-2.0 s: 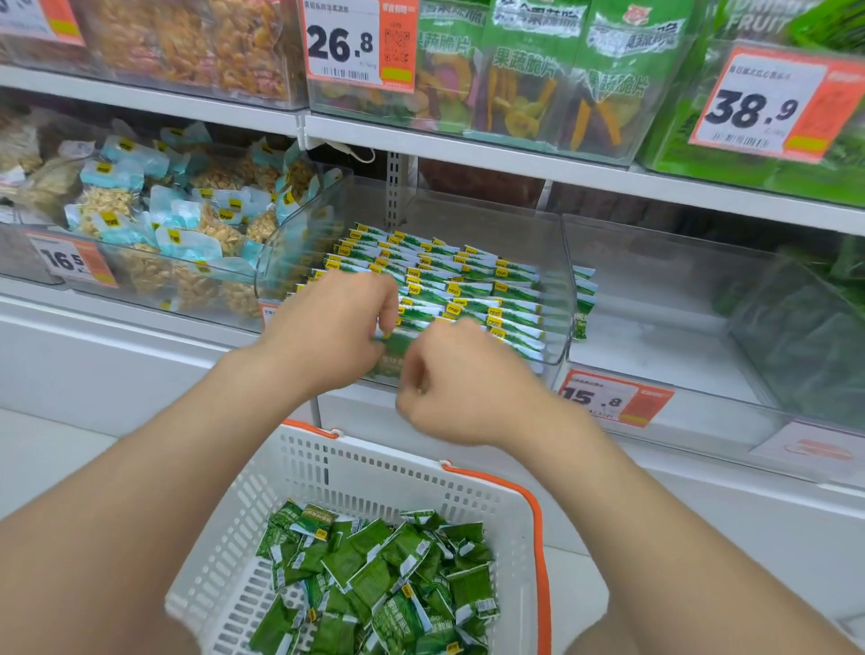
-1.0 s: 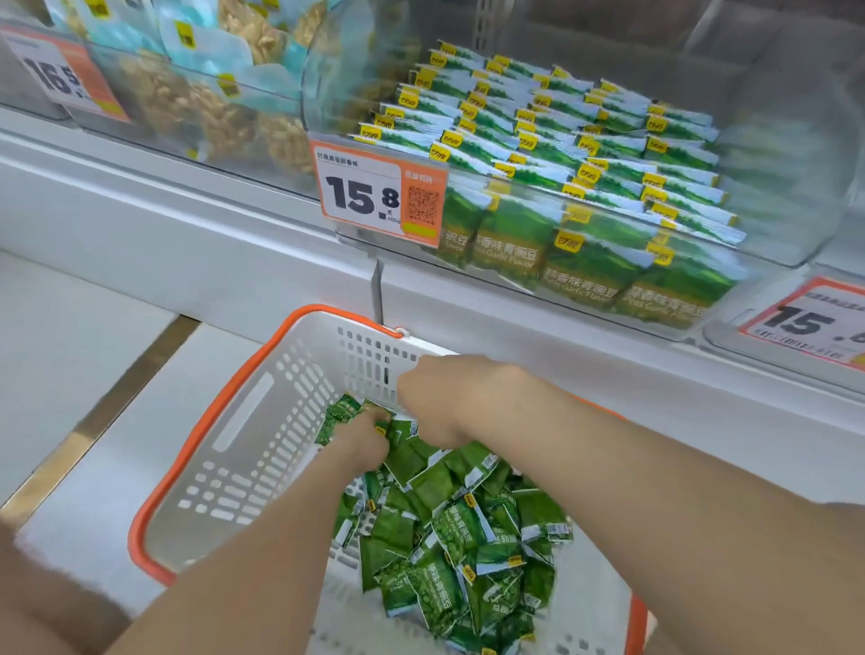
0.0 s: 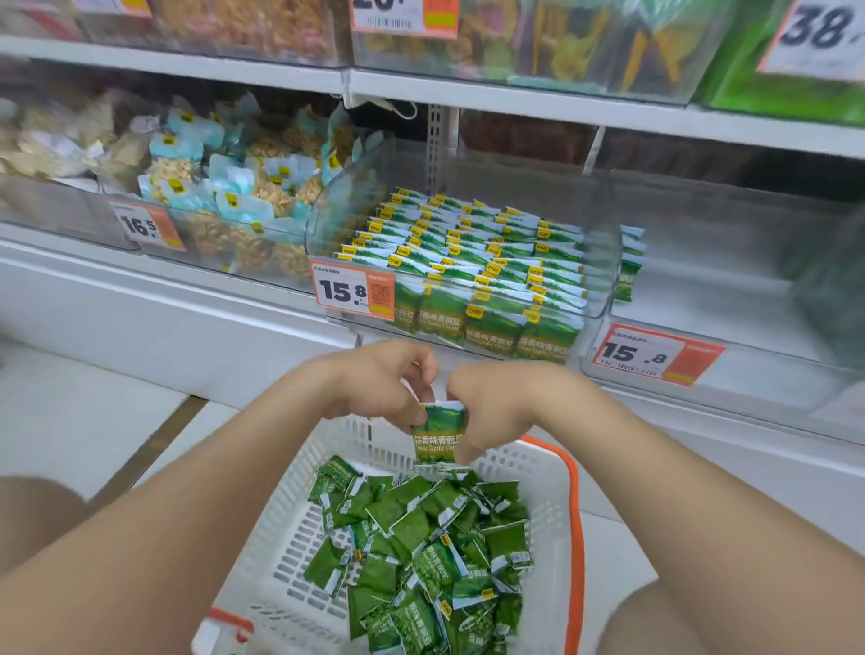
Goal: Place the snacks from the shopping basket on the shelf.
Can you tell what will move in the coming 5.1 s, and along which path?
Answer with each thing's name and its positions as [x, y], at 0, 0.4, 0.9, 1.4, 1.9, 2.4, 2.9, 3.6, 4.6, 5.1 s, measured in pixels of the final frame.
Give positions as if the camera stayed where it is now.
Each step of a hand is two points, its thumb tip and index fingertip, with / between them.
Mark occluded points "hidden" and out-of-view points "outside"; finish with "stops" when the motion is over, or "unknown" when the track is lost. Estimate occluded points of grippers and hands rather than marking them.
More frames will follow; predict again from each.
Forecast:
green and olive garlic pea packet: [439, 432] [471, 356] [480, 233] [448, 272] hidden hidden hidden hidden hidden hidden
left hand: [413, 418]/[425, 389] [415, 302]/[451, 293] [434, 304]/[438, 293] [435, 309]/[429, 288] [439, 275]/[437, 279] [432, 279]/[435, 268] [436, 296]/[445, 267] [410, 314]/[417, 276] [442, 270]/[457, 247] [472, 399]/[478, 388]
right hand: [457, 460]/[475, 424] [467, 371]/[481, 317] [475, 240]/[479, 219] [458, 277]/[454, 280] [448, 283]/[441, 283] [446, 283]/[447, 285] [471, 270]/[475, 257] [471, 254]/[469, 269] [515, 299]/[502, 289] [597, 482]/[619, 505]

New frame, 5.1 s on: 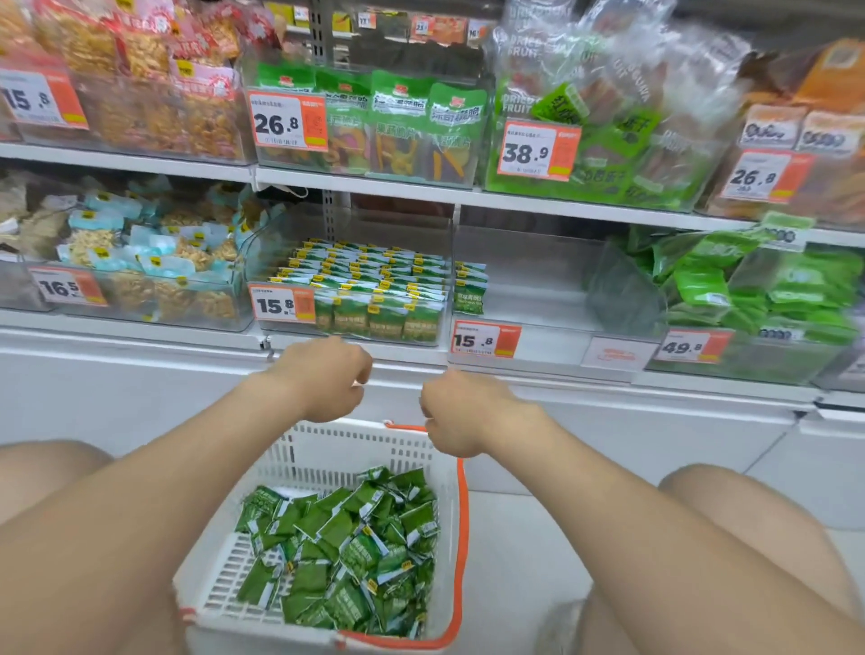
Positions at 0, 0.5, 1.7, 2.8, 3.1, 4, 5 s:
white shopping basket with orange handles: [328, 533] [369, 523] [454, 505] stops
small green pea packet: hidden hidden hidden [498, 342] [502, 299] [471, 300] [472, 306]
left hand: [361, 380]/[367, 375] [395, 424]/[400, 417] [441, 458]/[452, 462] [487, 349]/[496, 335] [486, 296]/[480, 280] [461, 299]/[449, 282] [479, 333]/[470, 330]
right hand: [442, 415]/[452, 421] [470, 444]/[478, 453] [499, 501]/[483, 476] [497, 346]/[506, 329] [499, 286]/[502, 292] [467, 296]/[485, 283] [507, 303]/[496, 305]

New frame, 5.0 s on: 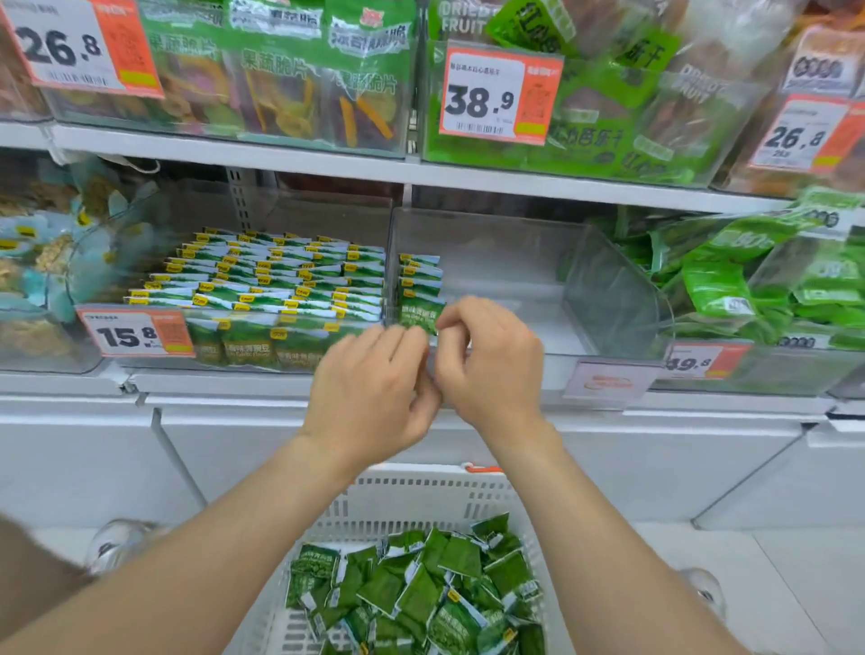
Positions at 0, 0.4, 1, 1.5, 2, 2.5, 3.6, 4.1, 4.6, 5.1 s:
small green pea packet: hidden hidden hidden [431, 517] [450, 391] [455, 295] [424, 314] stops
left hand: [422, 372]/[408, 369] [403, 571]/[412, 566] [385, 589]/[413, 554] [425, 511]/[433, 504] [431, 378]/[419, 355] [412, 337]/[397, 281] [398, 335]/[381, 290] [399, 336]/[380, 291] [405, 434]/[399, 421] [411, 583]/[429, 567]
right hand: [460, 329]/[445, 330] [461, 510]/[457, 517] [480, 528]/[468, 536] [452, 505]/[439, 474] [446, 416]/[445, 384] [469, 289]/[468, 280] [408, 321]/[439, 294] [409, 308]/[434, 292] [440, 362]/[427, 363] [474, 531]/[464, 541]

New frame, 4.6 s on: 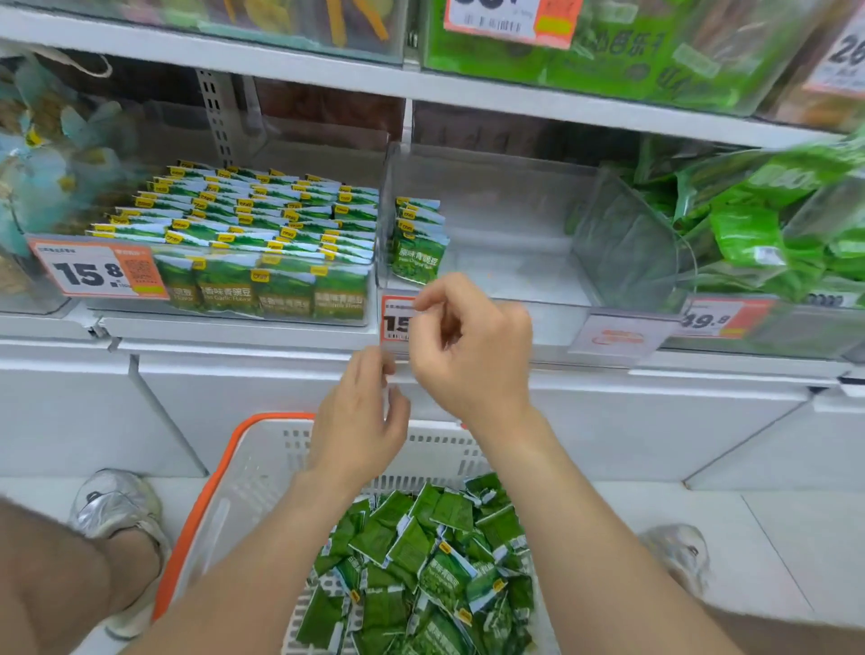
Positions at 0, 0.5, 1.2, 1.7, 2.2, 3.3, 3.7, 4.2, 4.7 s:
small green pea packet: hidden hidden [419, 543] [419, 451] [454, 259] [413, 266] stops
left hand: [399, 388]/[393, 374] [403, 536]/[422, 521] [422, 526]/[422, 535] [419, 420]/[421, 424] [373, 260]/[361, 235] [391, 272]/[370, 220] [388, 267]/[345, 216] [362, 473]/[359, 473] [321, 618]/[322, 569]
right hand: [438, 307]/[424, 308] [468, 488]/[458, 498] [468, 517]/[448, 498] [419, 459]/[439, 450] [432, 272]/[444, 249] [400, 272]/[437, 248] [440, 225]/[435, 225] [411, 467]/[407, 470] [398, 510]/[393, 518]

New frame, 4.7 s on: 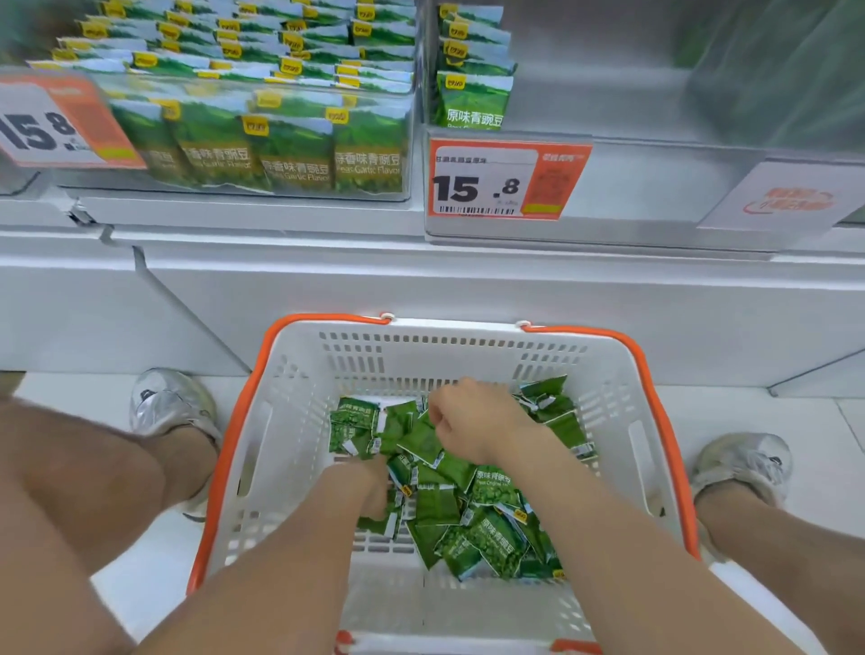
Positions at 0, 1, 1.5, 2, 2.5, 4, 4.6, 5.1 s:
small green pea packet: [378, 516] [469, 396] [508, 337] outside [464, 110] stops
small green pea packet: hidden hidden hidden hidden hidden hidden [364, 415] [418, 383]
left hand: [376, 507]/[373, 463] [460, 371]/[452, 375] [476, 287]/[468, 308] [443, 99]/[399, 19] [433, 103]/[421, 96] [352, 441]/[357, 410] [352, 415]/[358, 405] [404, 363]/[410, 380]
right hand: [449, 416]/[444, 423] [479, 412]/[472, 388] [487, 334]/[489, 324] [549, 12]/outside [444, 128]/[496, 78] [422, 402]/[415, 409] [433, 403]/[417, 407] [431, 392]/[423, 373]

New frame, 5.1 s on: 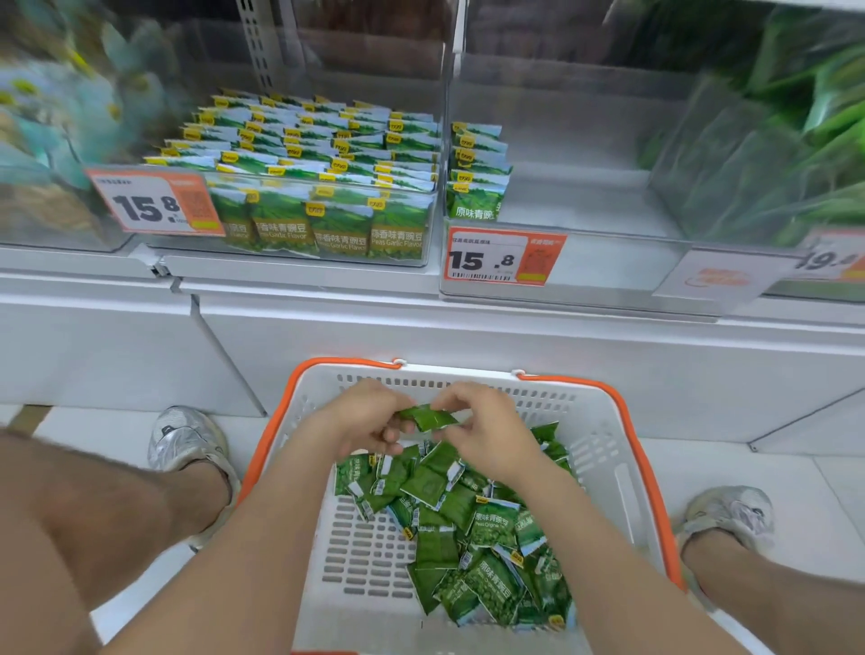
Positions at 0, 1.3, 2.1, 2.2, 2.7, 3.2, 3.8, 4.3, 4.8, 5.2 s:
small green pea packet: [427, 419] [478, 201] [473, 207] stops
small green pea packet: hidden hidden hidden hidden hidden hidden [426, 452] [472, 379] [485, 363] [510, 299]
left hand: [414, 402]/[419, 418] [463, 191]/[456, 138] [460, 187]/[442, 163] [428, 198]/[419, 197] [389, 431]/[389, 440] [381, 498]/[393, 465] [407, 443]/[399, 448] [457, 368]/[456, 384] [472, 375]/[469, 364] [472, 299]/[471, 304]
right hand: [438, 428]/[431, 410] [490, 214]/[498, 195] [520, 180]/[529, 191] [514, 163]/[515, 194] [460, 449]/[469, 453] [447, 471]/[450, 478] [453, 463]/[431, 447] [470, 388]/[471, 385] [490, 368]/[479, 353] [496, 304]/[502, 275]

